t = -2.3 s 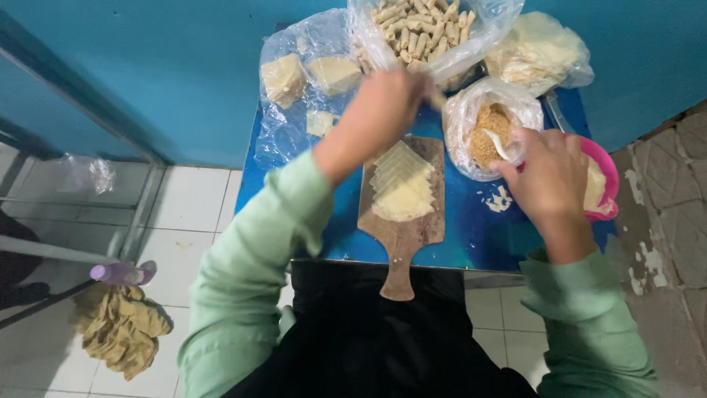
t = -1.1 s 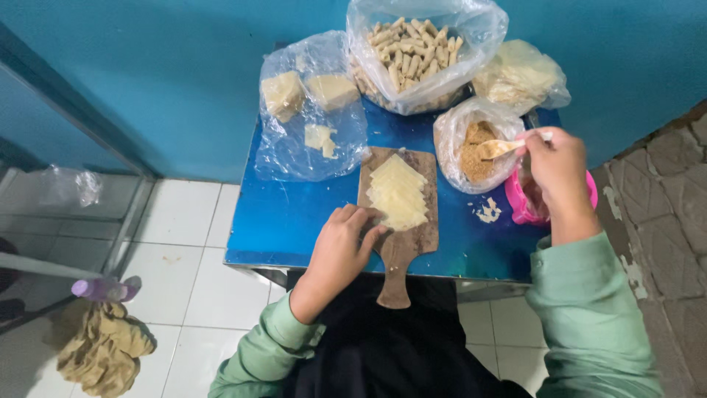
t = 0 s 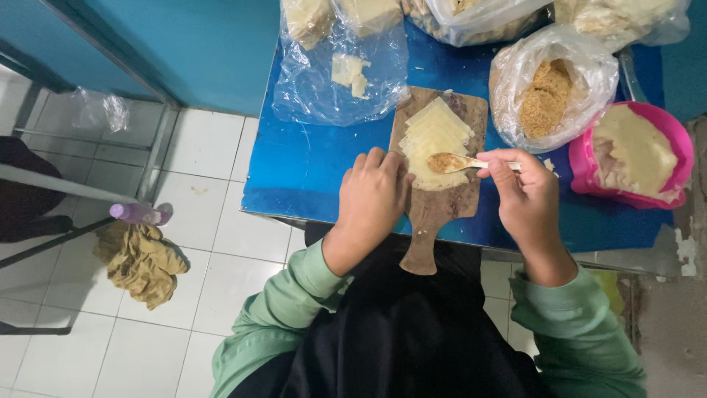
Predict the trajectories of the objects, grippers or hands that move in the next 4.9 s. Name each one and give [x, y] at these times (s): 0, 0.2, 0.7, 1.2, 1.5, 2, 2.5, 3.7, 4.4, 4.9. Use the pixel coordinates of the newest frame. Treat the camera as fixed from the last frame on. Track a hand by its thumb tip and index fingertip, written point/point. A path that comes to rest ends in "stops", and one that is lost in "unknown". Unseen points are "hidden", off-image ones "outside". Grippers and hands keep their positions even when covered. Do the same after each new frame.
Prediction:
white plastic spoon: [464, 163] [464, 168] [473, 144] [561, 88] [572, 72] stops
pale yellow spring roll wrapper: [434, 169] [434, 169] [434, 169] [436, 125] [438, 116] [440, 113] [442, 137] [447, 135] [443, 128] [438, 114]
left hand: [409, 178]/[400, 170] [407, 178]/[399, 171] [412, 159]/[405, 149] [425, 147]/[427, 126] [421, 141]/[429, 119] [424, 144]/[437, 118] [428, 154]/[441, 139] [435, 157]/[432, 147] [425, 147]/[428, 140] [425, 128]/[427, 124]
right hand: [492, 160]/[482, 157] [489, 167]/[481, 164] [505, 143]/[494, 140] [571, 81]/[576, 79] [468, 147]/[475, 145] [455, 141]/[457, 128] [458, 168]/[449, 150] [454, 159]/[447, 145] [445, 144]/[443, 139] [438, 134]/[442, 127]

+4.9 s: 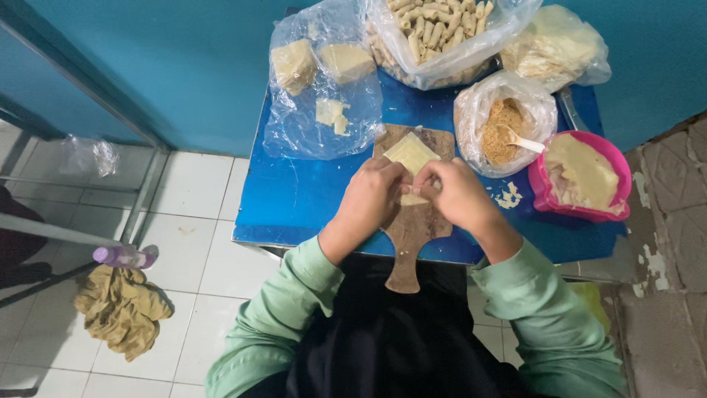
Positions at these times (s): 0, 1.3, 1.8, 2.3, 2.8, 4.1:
white plastic spoon: [523, 142] [523, 142] [523, 142] [523, 142] [524, 121] [442, 166]
pale yellow spring roll wrapper: [411, 186] [408, 166] [405, 143] hidden hidden hidden
left hand: [403, 186]/[404, 183] [401, 176]/[407, 155] [403, 171]/[400, 134] [446, 79]/[444, 81] [443, 144]/[441, 120] [403, 172]/[398, 165]
right hand: [416, 189]/[419, 182] [420, 176]/[411, 167] [433, 144]/[432, 135] [534, 138]/[561, 123] [539, 114]/[528, 113] [473, 165]/[466, 163]

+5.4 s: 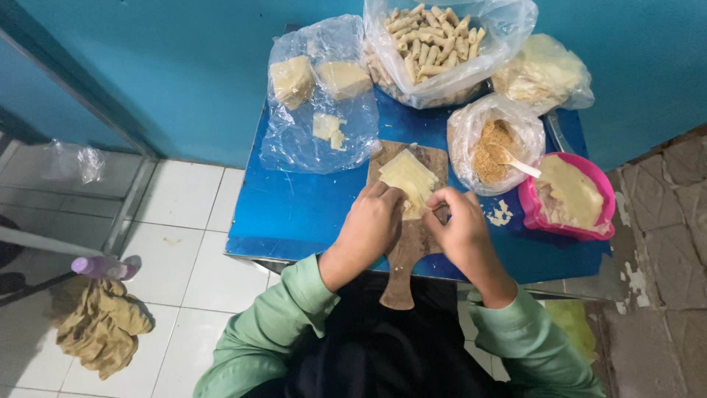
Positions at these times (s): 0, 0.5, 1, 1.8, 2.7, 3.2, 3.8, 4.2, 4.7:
pale yellow spring roll wrapper: [414, 201] [412, 205] [413, 204] [407, 197] [405, 190] [403, 185] [393, 170] [419, 209] [421, 42]
left hand: [398, 206]/[401, 199] [399, 214]/[403, 206] [400, 211]/[397, 208] [395, 202]/[393, 196] [395, 188]/[397, 188] [394, 188]/[396, 183] [387, 191]/[390, 159] [412, 196]/[415, 195] [421, 38]/outside
right hand: [425, 214]/[430, 202] [422, 212]/[419, 201] [415, 221]/[418, 205] [410, 197]/[412, 196] [414, 189]/[415, 188] [410, 185]/[411, 181] [422, 175]/[419, 150] [468, 199]/[471, 177] [504, 181]/[513, 169]

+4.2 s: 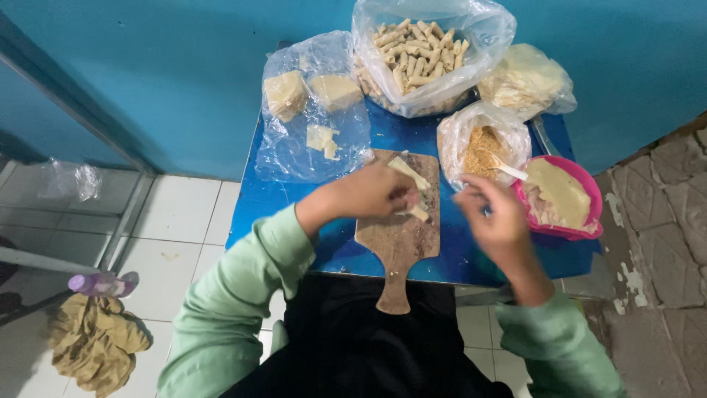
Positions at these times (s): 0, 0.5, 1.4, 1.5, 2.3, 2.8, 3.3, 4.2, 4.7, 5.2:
white plastic spoon: [508, 169] [502, 173] [468, 173] [445, 180] [420, 195] [510, 167] stops
pale yellow spring roll wrapper: [415, 210] [409, 51] hidden hidden hidden hidden hidden hidden hidden hidden
left hand: [409, 199]/[412, 198] [411, 48]/[404, 5] [379, 200]/[372, 190] [382, 199]/[373, 190] [382, 204]/[376, 194] [394, 194]/[388, 187] [393, 200]/[393, 187] [394, 199]/[396, 191] [392, 202]/[397, 198] [397, 218]/[394, 200]
right hand: [463, 200]/[465, 178] [498, 182]/[506, 170] [497, 173]/[486, 169] [475, 182]/[463, 176] [442, 196]/[434, 188] [523, 164]/[528, 152] [420, 209]/[428, 204] [422, 195]/[421, 186] [406, 204]/[410, 191] [413, 202]/[413, 201]

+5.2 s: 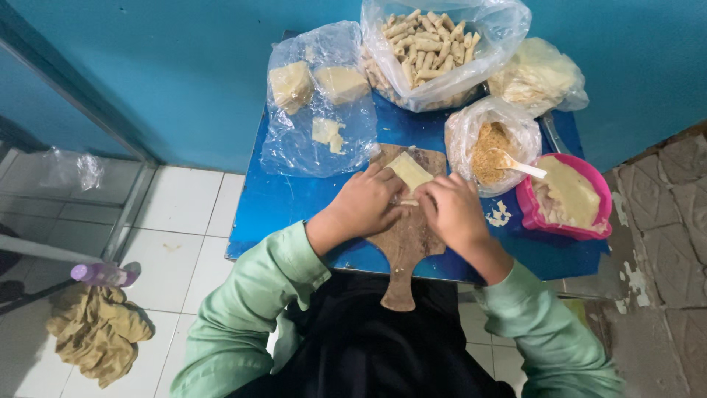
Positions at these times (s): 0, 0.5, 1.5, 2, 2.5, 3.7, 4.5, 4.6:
white plastic spoon: [524, 167] [524, 167] [524, 167] [524, 167] [524, 167] [521, 164] [513, 151] [509, 151]
pale yellow spring roll wrapper: [409, 190] [406, 185] [403, 182] [404, 178] [395, 172] hidden hidden hidden
pale yellow spring roll wrapper: hidden hidden hidden hidden [401, 192] [415, 181] [414, 191] [421, 195]
left hand: [402, 212]/[400, 194] [397, 187]/[396, 178] [400, 190]/[395, 183] [390, 187]/[391, 181] [388, 182]/[380, 163] [401, 165]/[400, 138] [404, 170]/[402, 151] [418, 164]/[415, 144]
right hand: [419, 197]/[418, 196] [412, 194]/[420, 179] [406, 193]/[413, 186] [405, 185]/[413, 181] [413, 181]/[401, 166] [507, 169]/[528, 145] [547, 148]/[537, 145] [546, 149]/[536, 146]

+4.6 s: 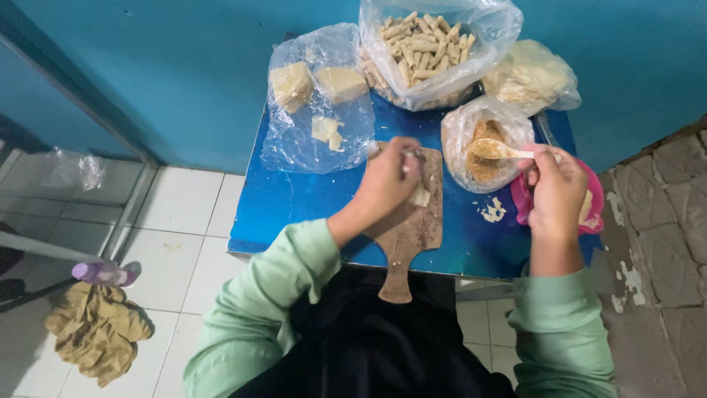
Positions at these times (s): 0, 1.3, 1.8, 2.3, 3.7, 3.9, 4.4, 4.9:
white plastic spoon: [504, 151] [413, 212] [426, 209] [419, 208] [484, 174] stops
pale yellow spring roll wrapper: [418, 193] [405, 204] stops
left hand: [415, 163]/[413, 144] [383, 218]/[376, 214] [391, 220]/[386, 219] [391, 217]/[385, 213] [399, 218]/[404, 200] [399, 224]/[409, 212] [404, 232]/[402, 216] [397, 212]/[395, 202]
right hand: [540, 149]/[530, 146] [436, 231]/[422, 220] [449, 220]/[443, 213] [439, 223]/[430, 214] [423, 221]/[427, 212] [425, 219]/[424, 205] [415, 217]/[414, 210] [410, 213]/[415, 206]

